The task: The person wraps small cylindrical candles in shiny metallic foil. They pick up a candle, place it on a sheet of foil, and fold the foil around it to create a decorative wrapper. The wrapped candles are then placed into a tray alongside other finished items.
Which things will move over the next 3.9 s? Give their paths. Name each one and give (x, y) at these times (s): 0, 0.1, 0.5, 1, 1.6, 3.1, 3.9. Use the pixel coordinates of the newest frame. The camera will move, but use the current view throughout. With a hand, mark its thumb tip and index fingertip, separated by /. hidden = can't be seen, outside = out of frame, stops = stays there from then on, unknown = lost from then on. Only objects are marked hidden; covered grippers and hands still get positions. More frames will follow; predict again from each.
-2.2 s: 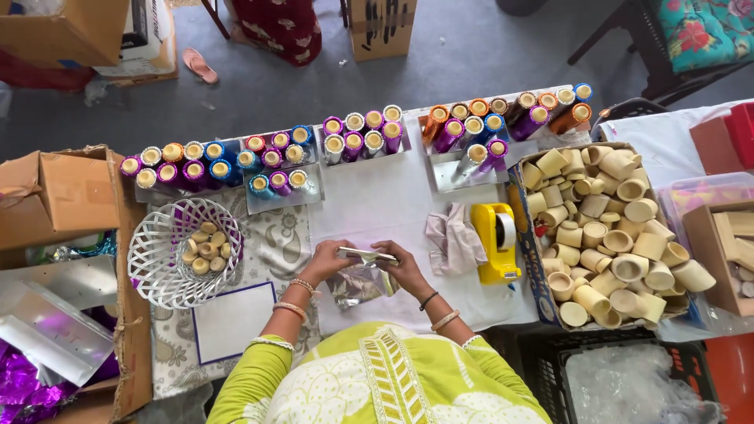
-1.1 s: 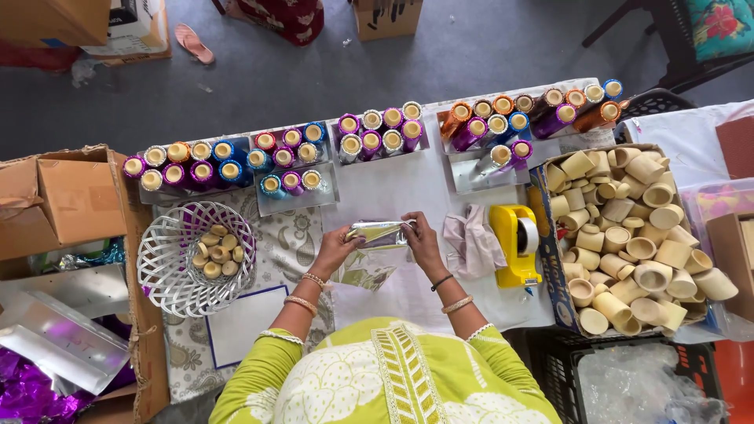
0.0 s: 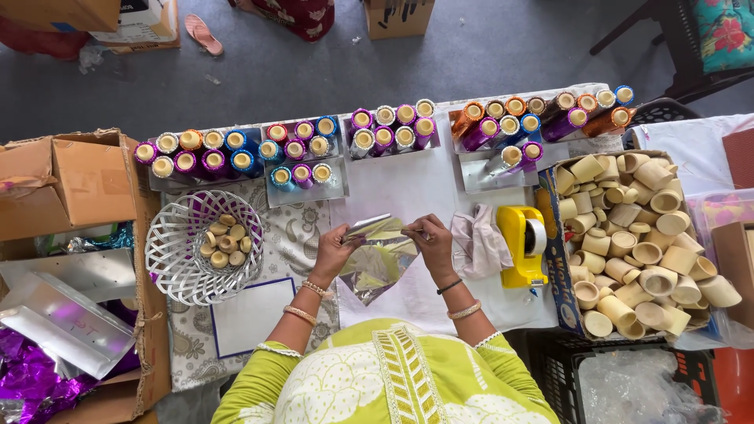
purple and silver foil sheet: (376, 257) (375, 255) (372, 232) (381, 234) (411, 222) (392, 227) (390, 226)
pale pink cloth: (478, 244) (478, 244) (478, 244) (478, 244) (478, 244) (478, 244) (462, 232)
left hand: (365, 239)/(351, 241) (366, 241)/(354, 240) (360, 236)/(352, 244) (357, 229)/(354, 225) (402, 251)/(405, 245) (388, 258)/(388, 225) (378, 265)/(377, 237)
right hand: (405, 230)/(408, 226) (403, 232)/(408, 228) (396, 225)/(403, 219) (403, 198)/(400, 187) (419, 205)/(419, 191) (453, 249)/(457, 230) (472, 242)/(465, 227)

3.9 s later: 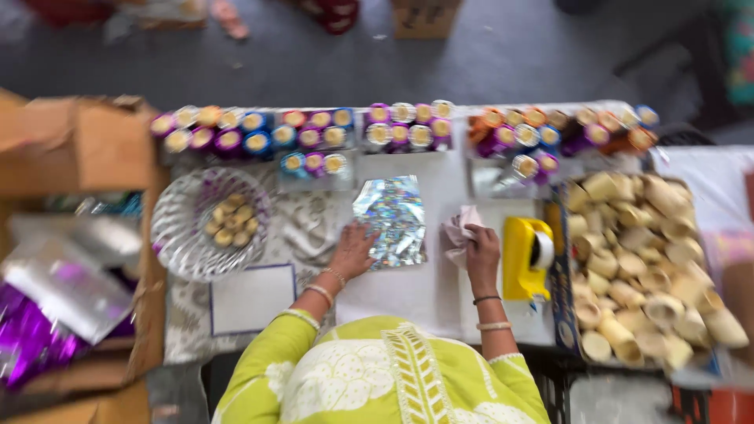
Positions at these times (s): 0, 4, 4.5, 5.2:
purple and silver foil sheet: (390, 220) (404, 243) (392, 239) (389, 224)
pale pink cloth: (461, 233) (450, 224) (441, 223) (417, 206)
left hand: (373, 258)/(375, 230) outside unknown
right hand: (470, 244)/(464, 229) (416, 267)/(432, 245) (399, 262)/(426, 232) (402, 242)/(410, 221)

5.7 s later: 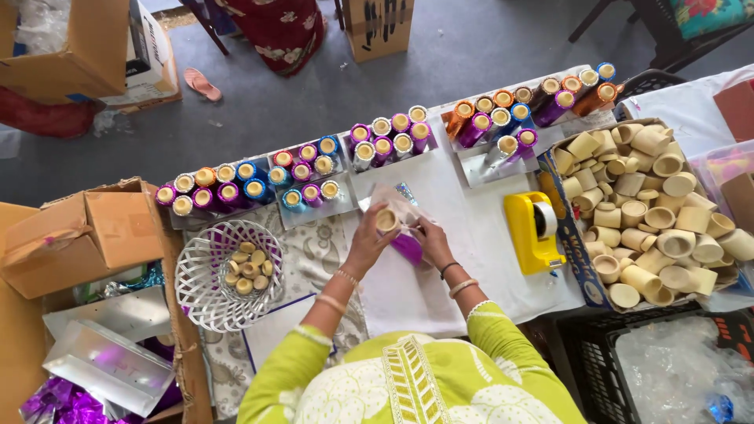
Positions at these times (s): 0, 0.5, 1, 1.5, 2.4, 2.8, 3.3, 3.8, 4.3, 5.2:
purple and silver foil sheet: (405, 243) (405, 243) (405, 243) (405, 243) (405, 243) (405, 243) (405, 243) (405, 243) (405, 243) (396, 226)
pale pink cloth: (401, 210) (402, 220) (390, 211) (386, 206) (388, 214) (390, 210) (402, 219) (485, 180) (465, 211) (474, 223)
cream cylindrical candle: (385, 220) (383, 223) (390, 234) (379, 232) (372, 227) (369, 225) (385, 221) (383, 233) stops
left hand: (395, 230)/(382, 203) (395, 232)/(382, 212) (383, 229)/(385, 213) (382, 238)/(373, 217) (383, 236)/(375, 217) (381, 231)/(369, 214) (386, 234)/(377, 213) (381, 240)/(366, 226) (383, 246)/(369, 228) (382, 244)/(373, 225)
right hand: (412, 231)/(413, 227) (412, 221)/(416, 218) (404, 219)/(409, 205) (387, 238)/(375, 216) (385, 239)/(373, 216) (392, 228)/(387, 215) (403, 201)/(397, 201) (530, 176)/(521, 175) (481, 247)/(484, 240) (424, 265)/(418, 241)

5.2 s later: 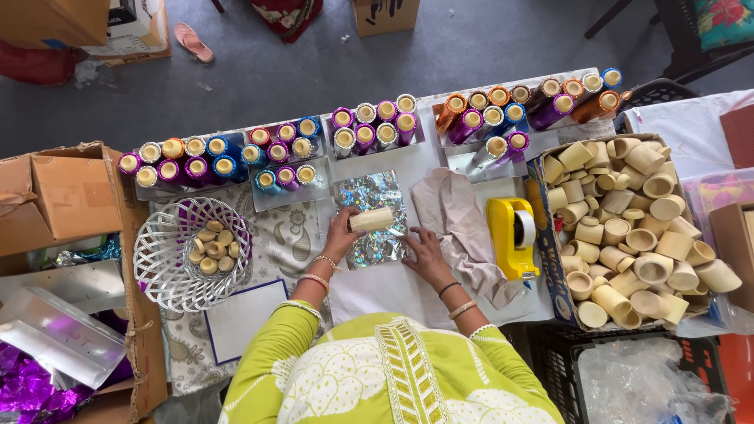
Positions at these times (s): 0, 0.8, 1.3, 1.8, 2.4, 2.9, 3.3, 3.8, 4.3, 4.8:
purple and silver foil sheet: (372, 223) (367, 222) (367, 221) (363, 203) (362, 202) (364, 198) (366, 196) (368, 199) (374, 200) (390, 197)
left hand: (365, 235)/(357, 214) (355, 232)/(365, 216) (362, 228)/(366, 217) (369, 236)/(361, 220) (351, 216)/(342, 206) (343, 218)/(346, 208) (366, 231)/(374, 213) stops
right hand: (405, 262)/(400, 236) (395, 251)/(394, 235) (396, 252)/(387, 241) (384, 217)/(383, 207) (382, 214)/(387, 206) (383, 213)/(388, 205) (384, 213)/(390, 206) (388, 205)/(395, 196) (413, 206)/(417, 200) (551, 262)/(552, 260)

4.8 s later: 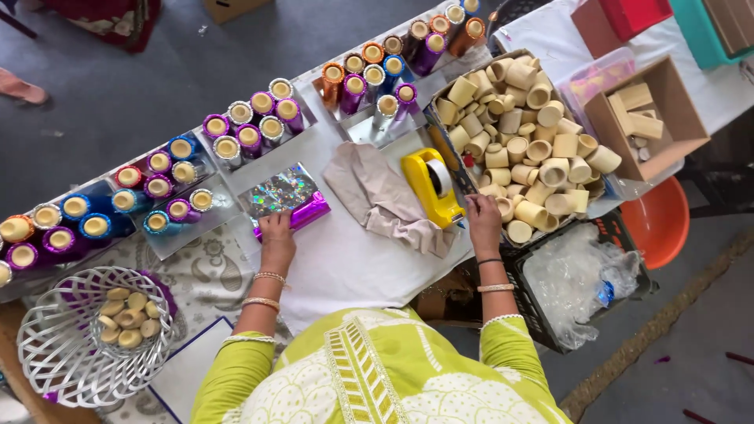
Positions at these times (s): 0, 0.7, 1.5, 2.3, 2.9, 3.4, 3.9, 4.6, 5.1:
right hand: (467, 199)/(468, 197) (461, 204)/(462, 202) (461, 217)/(462, 215) (312, 202)/(314, 198) (295, 208)/(296, 203) (300, 210)/(295, 204) (305, 196)/(303, 192) (294, 210)/(293, 204) (300, 207)/(294, 198)

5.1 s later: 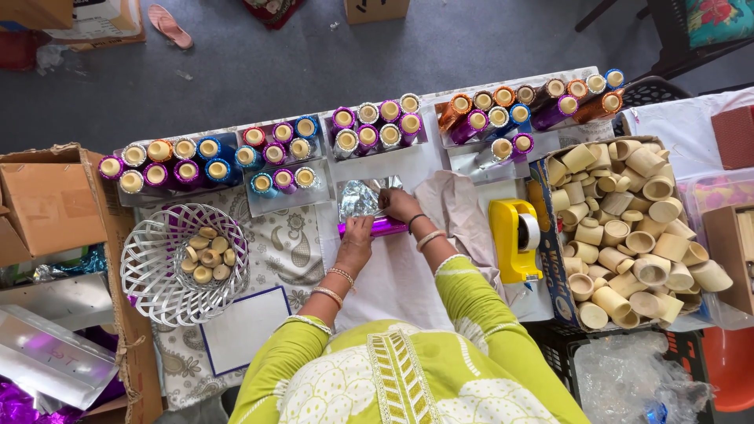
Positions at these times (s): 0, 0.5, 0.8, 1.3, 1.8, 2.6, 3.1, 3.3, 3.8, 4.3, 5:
pale pink cloth: (458, 218) (458, 218) (468, 235) (502, 239) (479, 246) stops
left hand: (371, 239)/(374, 218) (370, 238)/(379, 219) (368, 238)/(379, 222) (373, 235)/(380, 218) (372, 234)/(376, 216) (361, 228)/(362, 213) (361, 223)/(361, 210) (353, 199)/(361, 193) (355, 198)/(362, 192) (360, 198)/(363, 194) (364, 219)/(368, 218)
right hand: (379, 212)/(377, 202) (385, 224)/(383, 218) (400, 220)/(406, 200) (509, 261)/(505, 250) (424, 232)/(430, 216) (392, 221)/(381, 207) (386, 214)/(381, 206) (387, 220)/(380, 209) (387, 211)/(379, 207) (387, 207)/(378, 205) (388, 209)/(387, 206)

